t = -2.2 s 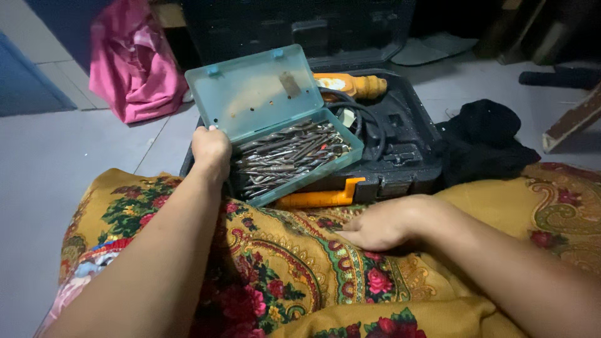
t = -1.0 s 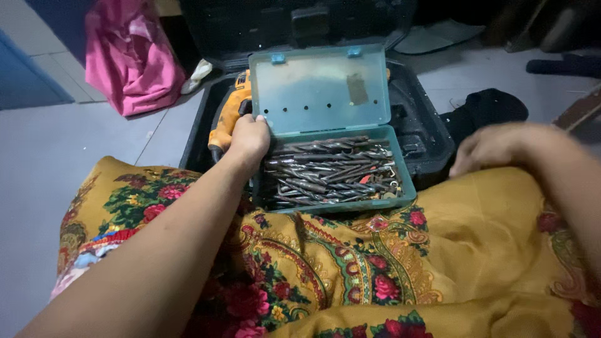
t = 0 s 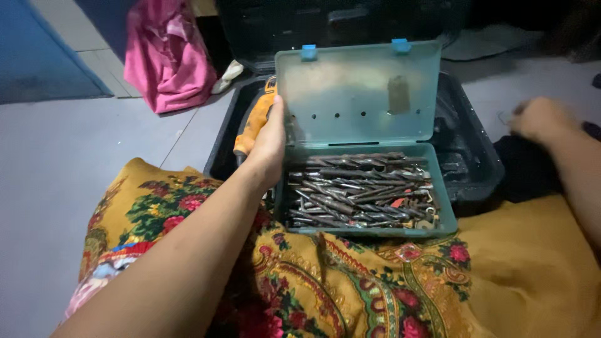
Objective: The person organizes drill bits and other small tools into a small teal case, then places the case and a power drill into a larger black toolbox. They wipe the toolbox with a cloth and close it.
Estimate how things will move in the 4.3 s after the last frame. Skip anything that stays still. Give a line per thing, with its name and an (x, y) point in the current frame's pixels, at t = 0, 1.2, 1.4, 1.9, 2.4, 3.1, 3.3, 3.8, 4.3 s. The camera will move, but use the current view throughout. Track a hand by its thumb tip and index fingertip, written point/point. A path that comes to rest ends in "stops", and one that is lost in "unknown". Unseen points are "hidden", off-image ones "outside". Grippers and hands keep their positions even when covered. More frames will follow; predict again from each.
small teal plastic case: (362, 146) (366, 147) (367, 150) (369, 185) (371, 183) (376, 170) (375, 171) (373, 168) (379, 164)
left hand: (279, 98)/(311, 110) (279, 99)/(318, 109) (273, 97)/(316, 110) (304, 150)/(291, 160) (328, 179)/(303, 177) (335, 192)/(328, 134) (324, 220)/(329, 138) (327, 216)/(330, 137) (329, 215)/(328, 134)
right hand: (516, 120)/(525, 112) (439, 129)/(434, 119) (469, 103)/(438, 111) (437, 154)/(435, 138) (430, 156)/(434, 143) (412, 200)/(405, 130) (419, 221)/(402, 133) (410, 217)/(399, 134) (426, 129)/(423, 146)

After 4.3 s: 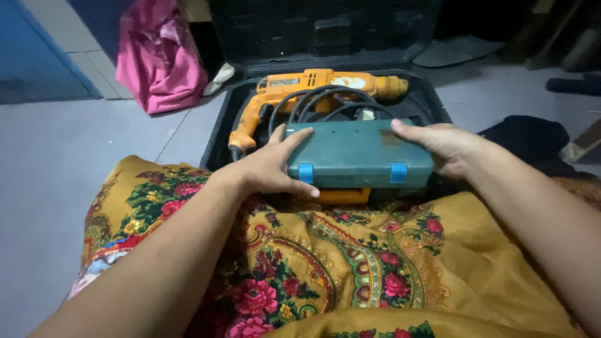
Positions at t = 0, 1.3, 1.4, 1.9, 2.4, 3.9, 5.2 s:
small teal plastic case: (357, 153) (501, 113) (496, 107) (483, 102) stops
black wiping cloth: hidden hidden hidden hidden hidden (407, 145) (380, 127)
black drill power cord: (329, 105) (329, 105) (329, 105) (329, 105) (329, 105) (329, 106) (312, 80)
left hand: (313, 200)/(311, 128) (307, 177)/(280, 142) (308, 178)/(281, 143) (303, 167)/(285, 148) (301, 168)/(287, 153) (301, 100)/(277, 99) (364, 132)/(354, 142)
right hand: (397, 122)/(397, 140) (534, 126)/(526, 120) (519, 111)/(511, 108) (504, 159)/(533, 153) (480, 173)/(499, 166) (440, 115)/(409, 113) (370, 109)/(353, 106)

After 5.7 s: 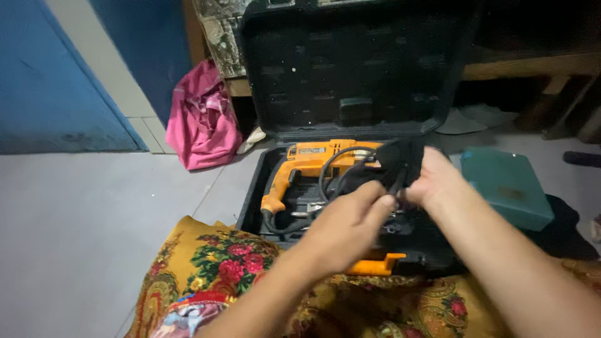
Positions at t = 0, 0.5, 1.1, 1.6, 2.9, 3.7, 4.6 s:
black wiping cloth: (390, 169) (431, 258) (371, 203) (369, 241) (425, 205) (476, 187) (446, 174)
black drill power cord: (355, 183) (365, 212) (356, 180) (368, 190) (364, 190) (399, 184) (405, 200)
left hand: (387, 204)/(378, 215) (371, 154)/(371, 172) (382, 89)/(385, 104) (389, 127)/(380, 141) (401, 220)/(393, 244) (498, 239)/(462, 248) (449, 207)/(438, 206)
right hand: (389, 144)/(378, 145) (419, 202)/(400, 218) (382, 153)/(364, 169) (404, 204)/(382, 207) (426, 158)/(409, 168) (475, 148)/(469, 154) (460, 145)/(446, 141)

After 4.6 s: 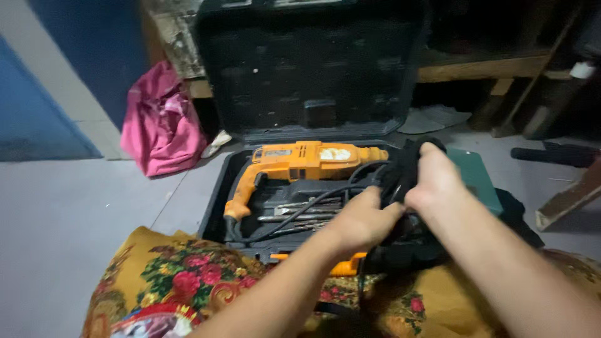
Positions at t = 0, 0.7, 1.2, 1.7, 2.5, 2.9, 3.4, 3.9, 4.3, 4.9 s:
black wiping cloth: (404, 174) (395, 184) (437, 176) (392, 194) (387, 178) (435, 186) (394, 292) (421, 148) (401, 186) (402, 201)
black drill power cord: (366, 202) (341, 233) (377, 202) (362, 200) (365, 242) (368, 259) (326, 248) (366, 166) (345, 186) (329, 188)
left hand: (405, 208)/(397, 206) (389, 176)/(378, 181) (332, 260)/(328, 272) (390, 227)/(369, 226) (407, 215)/(383, 238) (365, 219)/(358, 199) (343, 207)/(346, 195) (337, 213)/(329, 205) (308, 176)/(306, 169) (353, 224)/(327, 210)
right hand: (415, 146)/(403, 142) (392, 153)/(380, 155) (440, 157)/(439, 165) (399, 167)/(390, 170) (389, 150)/(381, 155) (423, 144)/(414, 159) (388, 295)/(374, 287) (418, 107)/(410, 116) (389, 161)/(394, 159) (382, 168)/(390, 163)

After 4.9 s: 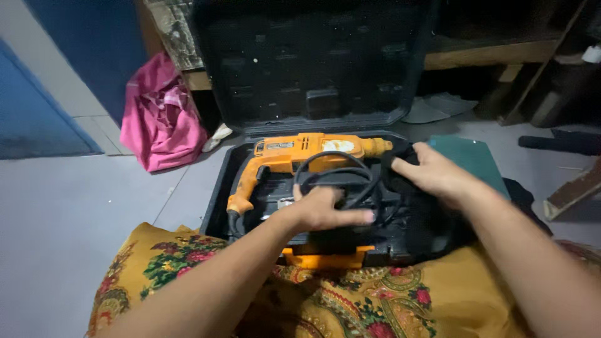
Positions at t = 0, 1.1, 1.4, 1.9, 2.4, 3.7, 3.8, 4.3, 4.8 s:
black wiping cloth: (418, 197) (361, 216) (392, 192) (413, 172) (437, 197) (248, 245) (229, 227) (202, 227) (264, 158)
black drill power cord: (343, 183) (350, 180) (336, 179) (343, 168) (349, 170) (311, 150) stops
left hand: (366, 221)/(339, 206) (317, 185)/(302, 173) (337, 204)/(319, 173) (338, 197)/(305, 170) (338, 198)/(305, 173) (211, 200)/(221, 207) (210, 194)/(224, 208) (172, 178)/(222, 205) (222, 185)/(239, 205)
right hand: (398, 163)/(405, 158) (371, 225)/(355, 203) (389, 188)/(390, 170) (419, 173)/(419, 162) (443, 211)/(438, 192) (274, 258)/(256, 243) (245, 232)/(238, 226) (225, 240)/(215, 236) (261, 135)/(256, 125)

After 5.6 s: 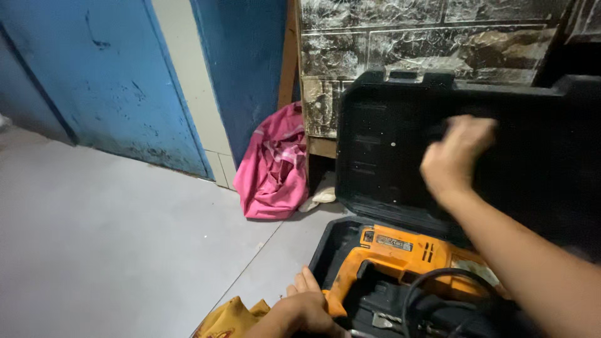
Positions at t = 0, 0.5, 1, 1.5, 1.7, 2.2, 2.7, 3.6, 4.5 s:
black wiping cloth: (446, 133) (516, 145) (461, 133) (472, 141) (584, 178) (387, 138) (413, 139) outside outside
large black toolbox: (455, 239) (455, 239) (455, 239) (455, 239) (455, 239) (455, 239) (455, 239) (453, 268) (438, 305)
left hand: outside/(299, 268) (341, 326)/(294, 268) (350, 317)/(297, 273) (347, 315)/(296, 272) (348, 311)/(296, 272) (349, 316)/(294, 272) (351, 315)/(297, 271) (432, 321)/(415, 276) outside
right hand: (439, 146)/(448, 125) (505, 157)/(500, 144) (438, 141)/(468, 122) (459, 154)/(457, 153) (553, 179)/(586, 163) (381, 162)/(377, 145) (407, 172)/(405, 158) outside outside

